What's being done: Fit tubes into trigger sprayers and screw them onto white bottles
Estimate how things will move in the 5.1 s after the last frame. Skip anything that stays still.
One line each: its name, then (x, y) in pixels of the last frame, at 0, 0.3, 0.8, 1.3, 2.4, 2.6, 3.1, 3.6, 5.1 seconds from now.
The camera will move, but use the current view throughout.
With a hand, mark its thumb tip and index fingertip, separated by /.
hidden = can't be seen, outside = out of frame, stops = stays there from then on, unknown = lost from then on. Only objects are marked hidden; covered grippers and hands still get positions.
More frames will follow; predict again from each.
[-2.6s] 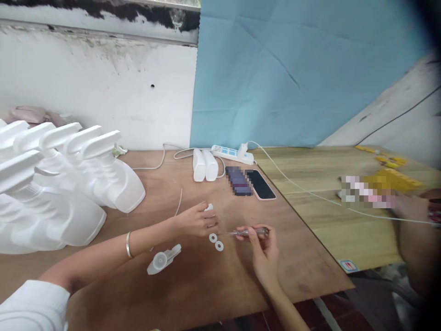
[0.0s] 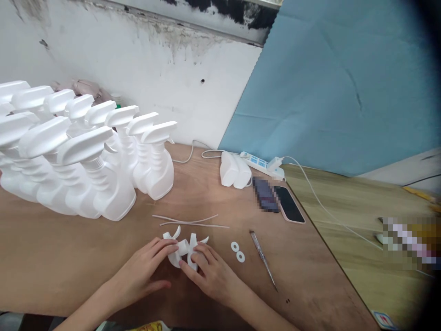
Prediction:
white trigger sprayer head: (175, 248) (180, 249) (233, 227) (242, 220) (240, 213) stops
white trigger sprayer head: (194, 250) (205, 246) (258, 213) (253, 216) stops
thin translucent dip tube: (186, 222) (186, 222) (186, 222) (186, 222) (210, 215) (205, 218) stops
thin translucent dip tube: (195, 224) (195, 224) (195, 224) (195, 224) (208, 223) stops
white plastic bottle: (160, 173) (160, 173) (160, 173) (160, 173) (160, 173) (160, 173) (158, 176) (219, 193) (184, 213)
white trigger sprayer head: (158, 132) (158, 132) (158, 132) (158, 132) (158, 132) (158, 132) (160, 133) (304, 169) (374, 276)
left hand: (168, 279)/(180, 249) (174, 259)/(182, 250) (236, 225)/(232, 218) (242, 213)/(250, 217) (193, 225)/(209, 215) (194, 226)/(206, 214) (194, 226)/(206, 214) (194, 206)/(185, 175) (163, 212)/(167, 202)
right hand: (193, 268)/(182, 263) (210, 266)/(202, 261) (266, 222)/(269, 218) (256, 224)/(257, 220) (185, 302)/(171, 268) (197, 241)/(188, 227) (151, 153)/(160, 147) (283, 157)/(281, 163) (393, 272)/(371, 271)

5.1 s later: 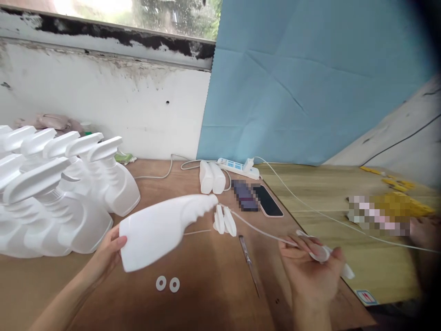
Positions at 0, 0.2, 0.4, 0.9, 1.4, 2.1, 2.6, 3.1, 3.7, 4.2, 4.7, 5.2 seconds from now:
clear-handled screwdriver: (249, 263) (249, 263) (249, 263) (249, 263) (249, 263) (249, 263) (249, 263) (249, 263) (247, 264) (236, 261) (190, 272) (190, 254)
thin translucent dip tube: (265, 234) (276, 244) (272, 249) (267, 257) (256, 264) (177, 264) (122, 264) (194, 225) (170, 234) stops
white plastic bottle: (160, 230) (158, 202) (178, 186) (193, 176) (196, 175) (193, 178) stops
white trigger sprayer head: (327, 255) (337, 260) (325, 252) (322, 247) (312, 243) (213, 259) (244, 248) (194, 267) (173, 255) (173, 254) stops
left hand: (128, 233)/(139, 222) (150, 217)/(142, 212) (180, 197)/(168, 191) (199, 183)/(189, 176) (203, 184)/(192, 174) (195, 266)/(197, 266) (177, 246)/(181, 249) (194, 222)/(198, 221) (176, 264)/(181, 250) stops
right hand: (341, 248)/(325, 250) (350, 250)/(334, 254) (337, 244)/(322, 249) (336, 242)/(320, 244) (327, 237)/(310, 239) (207, 265)/(191, 249) (227, 251)/(224, 242) (196, 279)/(201, 264) (240, 238)/(249, 244) (225, 262)/(231, 261) (182, 272)/(176, 267) (182, 257)/(178, 252)

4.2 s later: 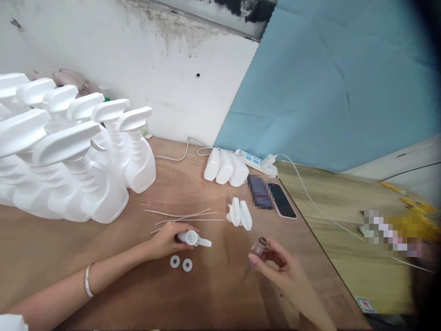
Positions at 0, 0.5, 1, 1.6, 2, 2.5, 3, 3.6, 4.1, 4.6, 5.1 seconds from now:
clear-handled screwdriver: (256, 256) (212, 260) (213, 243) (213, 236) (218, 248) (220, 249) (219, 255) (214, 266) (212, 246) (219, 249) (205, 253)
white trigger sprayer head: (193, 239) (191, 238) (192, 237) (195, 240) (195, 240) (189, 239) (186, 232) (183, 238) (186, 242) (186, 231) (203, 215)
left hand: (195, 250)/(199, 234) (194, 249)/(199, 234) (194, 249)/(198, 234) (191, 243)/(199, 233) (188, 243)/(201, 238) (183, 246)/(195, 242) (180, 243)/(194, 241) (183, 241)/(192, 234) (181, 245)/(196, 244) (179, 236)/(193, 227) (202, 221)/(210, 217)
right hand: (250, 256)/(255, 256) (207, 260)/(205, 255) (208, 245)/(206, 241) (209, 238)/(210, 235) (215, 251)/(216, 247) (226, 250)/(227, 248) (227, 259)/(227, 258) (216, 275)/(223, 273) (216, 250)/(217, 248) (224, 255)/(227, 252) (215, 261)/(213, 254)

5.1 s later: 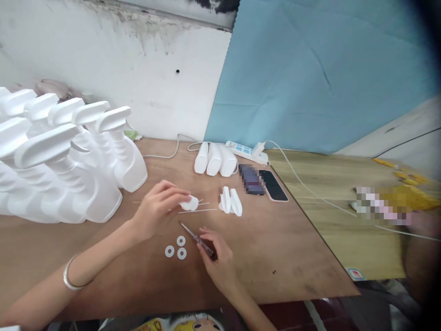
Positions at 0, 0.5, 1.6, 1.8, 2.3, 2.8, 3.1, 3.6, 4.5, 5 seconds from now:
thin translucent dip tube: (172, 210) (172, 210) (168, 214) (161, 215) (168, 214) (158, 217) stops
thin translucent dip tube: (190, 211) (190, 211) (177, 216) (171, 217) (172, 215) (161, 218) stops
thin translucent dip tube: (178, 210) (178, 210) (171, 218) (166, 219) (167, 216) (151, 221) stops
white trigger sprayer head: (189, 203) (217, 227) (246, 206) stops
white plastic bottle: (128, 165) (128, 165) (128, 165) (128, 165) (128, 165) (128, 165) (124, 167) (177, 189) (194, 212) (195, 222)
white trigger sprayer head: (113, 120) (113, 120) (113, 120) (113, 120) (113, 120) (113, 120) (112, 120) (240, 156) (274, 172) (324, 174)
left hand: (184, 207)/(191, 202) (223, 248)/(236, 251) (155, 219)/(159, 220) (147, 221)/(153, 221) (155, 220)/(161, 221) (157, 221)/(160, 220) (155, 218)/(158, 222) (154, 215)/(141, 186) (148, 237)/(147, 199) (143, 217)/(165, 213)
right hand: (205, 245)/(202, 239) (224, 245)/(226, 237) (266, 218)/(266, 215) (223, 227)/(222, 217) (190, 205)/(186, 196) (130, 156)/(143, 141) (109, 135)/(117, 135) (225, 151)/(219, 159) (257, 163)/(251, 173) (318, 168)/(304, 172)

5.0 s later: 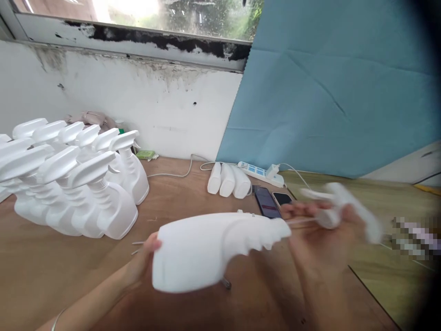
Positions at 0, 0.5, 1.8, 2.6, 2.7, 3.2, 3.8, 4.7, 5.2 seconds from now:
clear-handled screwdriver: (226, 283) (226, 283) (226, 283) (226, 283) (226, 283) (226, 283) (209, 268) (205, 278) (214, 262)
thin translucent dip tube: (300, 221) (310, 287) (267, 306) (257, 323) (270, 320) (148, 252) (160, 247) stops
white plastic bottle: (210, 248) (185, 182) (215, 178) stops
white trigger sprayer head: (348, 210) (395, 253) (194, 244) (144, 301) (76, 281) (14, 310) (137, 245) (181, 253) (179, 254)
left hand: (162, 239)/(180, 236) (188, 192)/(179, 188) (202, 252)/(196, 244) outside/(145, 305) (90, 307)/(103, 283) (22, 309)/(51, 282) (152, 230)/(153, 235) (189, 233)/(187, 247) (189, 235)/(187, 250)
right hand: (341, 202)/(326, 205) (419, 274)/(386, 262) (203, 261)/(209, 271) outside outside (135, 262)/(146, 250) (220, 283)/(221, 278) (207, 278)/(202, 283) (204, 262)/(220, 268)

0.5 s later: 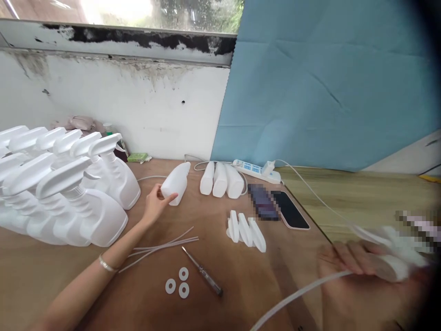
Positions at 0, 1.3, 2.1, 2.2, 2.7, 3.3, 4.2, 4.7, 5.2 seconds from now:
clear-handled screwdriver: (203, 271) (203, 271) (203, 271) (203, 271) (203, 271) (200, 273) (188, 288) (199, 270) (204, 256)
thin translucent dip tube: (307, 290) (258, 314) outside outside (138, 257) (154, 251) stops
white plastic bottle: (176, 184) (208, 178) stops
white trigger sprayer head: (393, 255) (174, 251) (119, 316) (45, 297) outside (121, 253) (169, 259) stops
left hand: (176, 194)/(168, 190) (182, 260)/(178, 251) outside/(117, 321) (51, 328)/(72, 299) outside/(15, 300) (132, 237)/(135, 242) (178, 237)/(174, 252) (177, 239)/(175, 256) (180, 240)/(176, 261)
right hand: (420, 278)/(384, 264) (183, 270)/(190, 280) outside outside (119, 270)/(133, 256) (209, 289)/(210, 284) (189, 288)/(181, 294) (187, 269)/(201, 276) (194, 257)/(210, 258)

